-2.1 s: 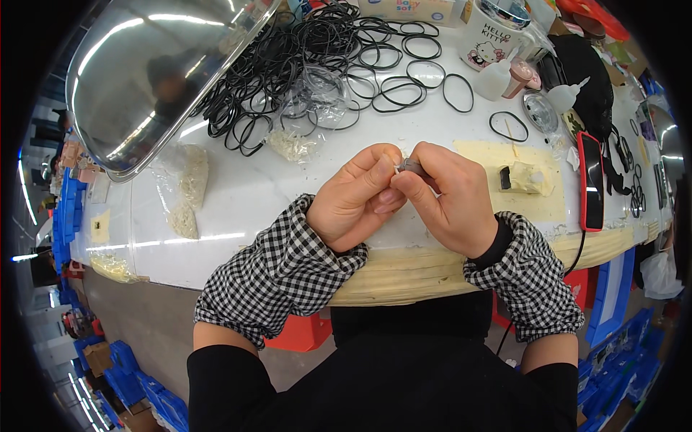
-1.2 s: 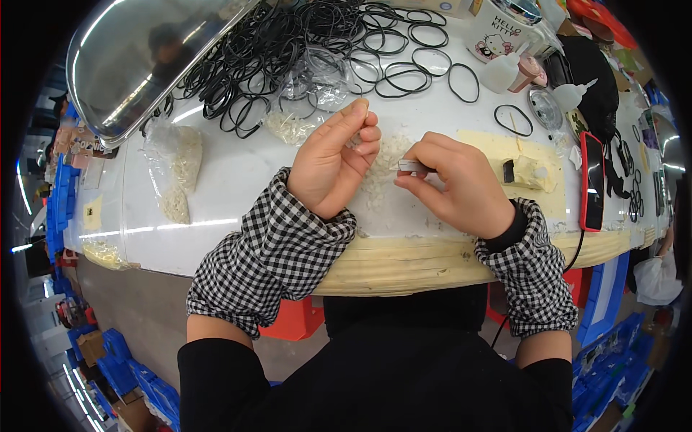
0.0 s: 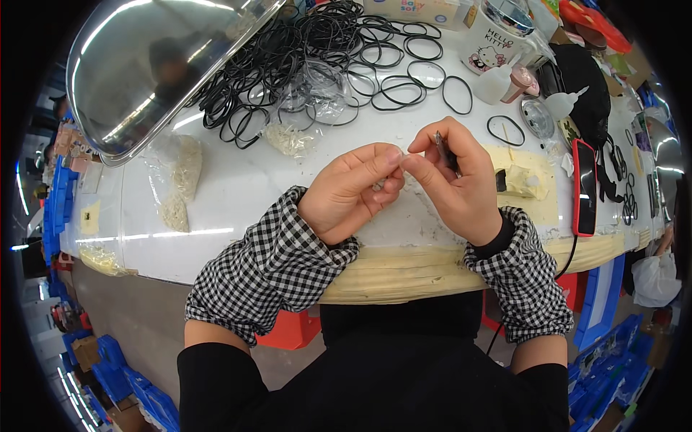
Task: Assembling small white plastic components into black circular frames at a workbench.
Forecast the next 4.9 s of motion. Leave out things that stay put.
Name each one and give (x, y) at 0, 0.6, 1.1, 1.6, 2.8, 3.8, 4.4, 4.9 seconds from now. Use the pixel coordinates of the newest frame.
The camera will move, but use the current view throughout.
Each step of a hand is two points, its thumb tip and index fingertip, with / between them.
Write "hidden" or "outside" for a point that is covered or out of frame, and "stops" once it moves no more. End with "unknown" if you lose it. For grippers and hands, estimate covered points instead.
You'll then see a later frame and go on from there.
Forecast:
metal tweezers: (446, 151) (415, 160) (413, 163) (412, 163) (389, 179) (428, 145) (415, 158) (413, 160)
handful of small white plastic parts: (378, 185) hidden hidden hidden (345, 151) (375, 179) hidden hidden
left hand: (387, 148)/(403, 161) (385, 148)/(398, 160) (380, 147)/(396, 157) (381, 149)/(394, 163) (346, 125)/(360, 118) (379, 142)/(398, 157) (385, 149)/(398, 160) (385, 150)/(398, 162)
right hand: (406, 163)/(419, 153) (397, 170)/(424, 175) (397, 173)/(419, 179) (395, 176)/(420, 178) (392, 184)/(398, 174) (406, 165)/(415, 153) (398, 166)/(421, 170) (397, 169)/(421, 172)

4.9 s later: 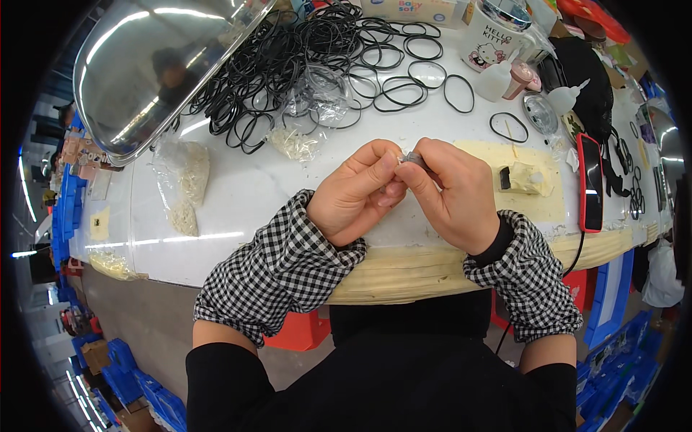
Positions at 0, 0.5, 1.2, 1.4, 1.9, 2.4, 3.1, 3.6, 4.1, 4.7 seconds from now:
metal tweezers: (414, 160) (415, 161) (400, 216) (387, 228) (442, 145) (446, 155) (419, 166) (417, 168) (419, 172) (398, 218)
handful of small white plastic parts: hidden hidden (350, 150) (351, 152) (366, 166) (384, 184) hidden hidden hidden (352, 153)
left hand: (385, 151)/(399, 162) (385, 156)/(401, 164) (349, 123)/(360, 118) (352, 131)/(361, 121) (394, 150)/(405, 156) (389, 145)/(411, 156) (390, 155)/(401, 160) (393, 160)/(396, 170) (391, 160)/(401, 172) (350, 129)/(359, 123)
right hand: (398, 169)/(423, 172) (399, 170)/(424, 172) (400, 226)/(404, 212) (396, 235)/(396, 222) (417, 153)/(424, 146) (411, 162)/(420, 152) (399, 175)/(430, 184) (399, 182)/(426, 185) (402, 184)/(434, 187) (402, 230)/(406, 217)

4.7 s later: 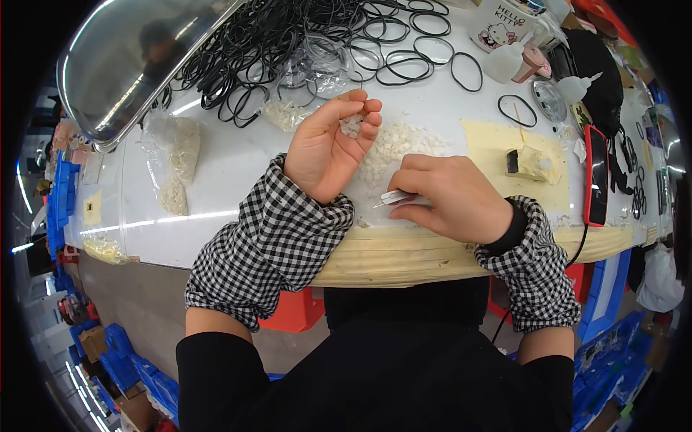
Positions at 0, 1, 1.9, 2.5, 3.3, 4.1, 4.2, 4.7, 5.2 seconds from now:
metal tweezers: (399, 198) (436, 128) (425, 142) (426, 150) (399, 179) (448, 135) (447, 134) (423, 138) (421, 142)
handful of small white plastic parts: (351, 126) (385, 160) (390, 166) (384, 157) (347, 126) hidden hidden hidden hidden
left hand: (350, 101)/(360, 96) (398, 121)/(419, 132) (394, 137)/(413, 140) (391, 126)/(404, 136) (359, 102)/(361, 95) (400, 127)/(412, 134) (398, 124)/(413, 139) (390, 128)/(415, 139) (394, 135)/(409, 145)
right hand: (403, 210)/(408, 196) (413, 143)/(430, 138) (405, 150)/(434, 154) (407, 162)/(438, 167) (396, 190)/(400, 177) (416, 136)/(427, 128) (413, 141)/(428, 134) (405, 150)/(433, 154) (403, 154)/(431, 158)

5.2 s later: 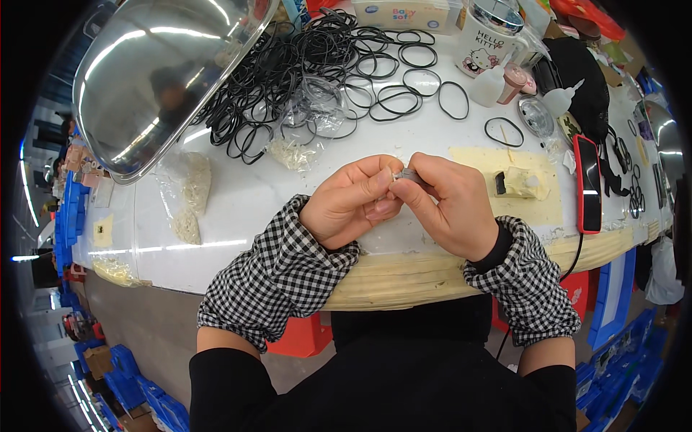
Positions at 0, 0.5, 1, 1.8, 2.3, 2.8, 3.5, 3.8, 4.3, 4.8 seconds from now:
metal tweezers: (410, 175) (423, 173) (435, 159) (404, 113) (393, 107) (385, 106) (388, 216) (430, 160) (440, 164) (431, 153)
handful of small white plastic parts: hidden hidden hidden (340, 159) (342, 153) (344, 153) (323, 144) (341, 156) hidden hidden
left hand: (384, 170)/(399, 178) (382, 163)/(397, 173) (388, 160)/(395, 175) (332, 128)/(345, 136) (332, 123)/(349, 126) (336, 121)/(355, 125) (312, 118)/(330, 118) (344, 127)/(360, 130) (381, 160)/(397, 167) (380, 156)/(391, 173)
right hand: (393, 187)/(421, 188) (394, 195)/(434, 191) (417, 163)/(433, 175) (401, 125)/(413, 120) (399, 116)/(408, 108) (383, 117)/(394, 111) (394, 205)/(396, 198) (404, 164)/(409, 162) (406, 165)/(404, 155) (403, 179)/(415, 160)

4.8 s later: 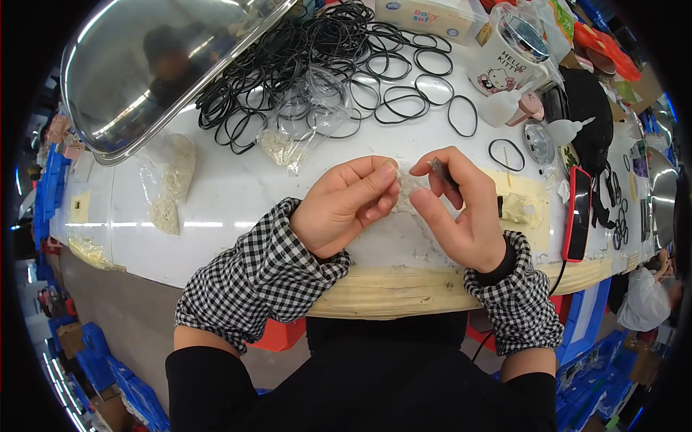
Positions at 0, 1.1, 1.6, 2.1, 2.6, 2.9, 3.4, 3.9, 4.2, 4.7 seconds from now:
metal tweezers: (442, 172) (418, 188) (419, 192) (420, 193) (419, 193) (424, 191) (399, 216) (438, 201) (445, 195) (426, 186)
handful of small white plastic parts: hidden hidden hidden hidden hidden (367, 178) (350, 169) hidden hidden hidden
left hand: (387, 165)/(397, 184) (393, 180)/(404, 190) (393, 183)/(401, 197) (395, 186)/(404, 197) (396, 186)/(404, 196) (370, 142)/(385, 150) (361, 140)/(374, 143) (401, 176)/(413, 193) (395, 171)/(406, 187) (390, 171)/(404, 194)
right hand: (410, 195)/(424, 176) (402, 199)/(427, 205) (403, 203)/(425, 203) (403, 205)/(426, 204) (404, 204)/(424, 203) (406, 201)/(428, 201) (405, 220)/(403, 210) (421, 197)/(423, 185) (418, 197)/(423, 181) (404, 202)/(423, 190)

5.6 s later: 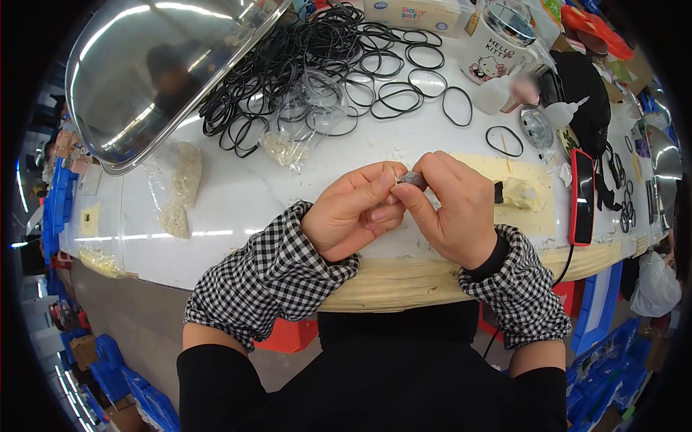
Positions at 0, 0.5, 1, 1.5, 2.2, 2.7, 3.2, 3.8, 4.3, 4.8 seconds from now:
metal tweezers: (413, 179) (412, 182) (415, 181) (402, 203) (447, 178) (446, 180) (417, 179) (415, 183) (415, 186) (412, 194)
handful of small white plastic parts: hidden hidden hidden (342, 163) hidden hidden hidden hidden hidden (361, 168)
left hand: (384, 164)/(401, 189) (384, 171)/(411, 182) (384, 165)/(405, 182) (344, 135)/(351, 133) (394, 169)/(409, 183) (389, 165)/(403, 177) (388, 171)/(401, 182) (387, 178)/(401, 185) (388, 178)/(401, 191) (364, 140)/(376, 150)
right hand: (395, 190)/(423, 183) (395, 192)/(421, 187) (396, 189)/(424, 186) (407, 214)/(412, 204) (409, 182)/(419, 172) (411, 182)/(419, 170) (396, 190)/(427, 194) (397, 194)/(425, 194) (396, 197)/(425, 196) (393, 212)/(407, 200)

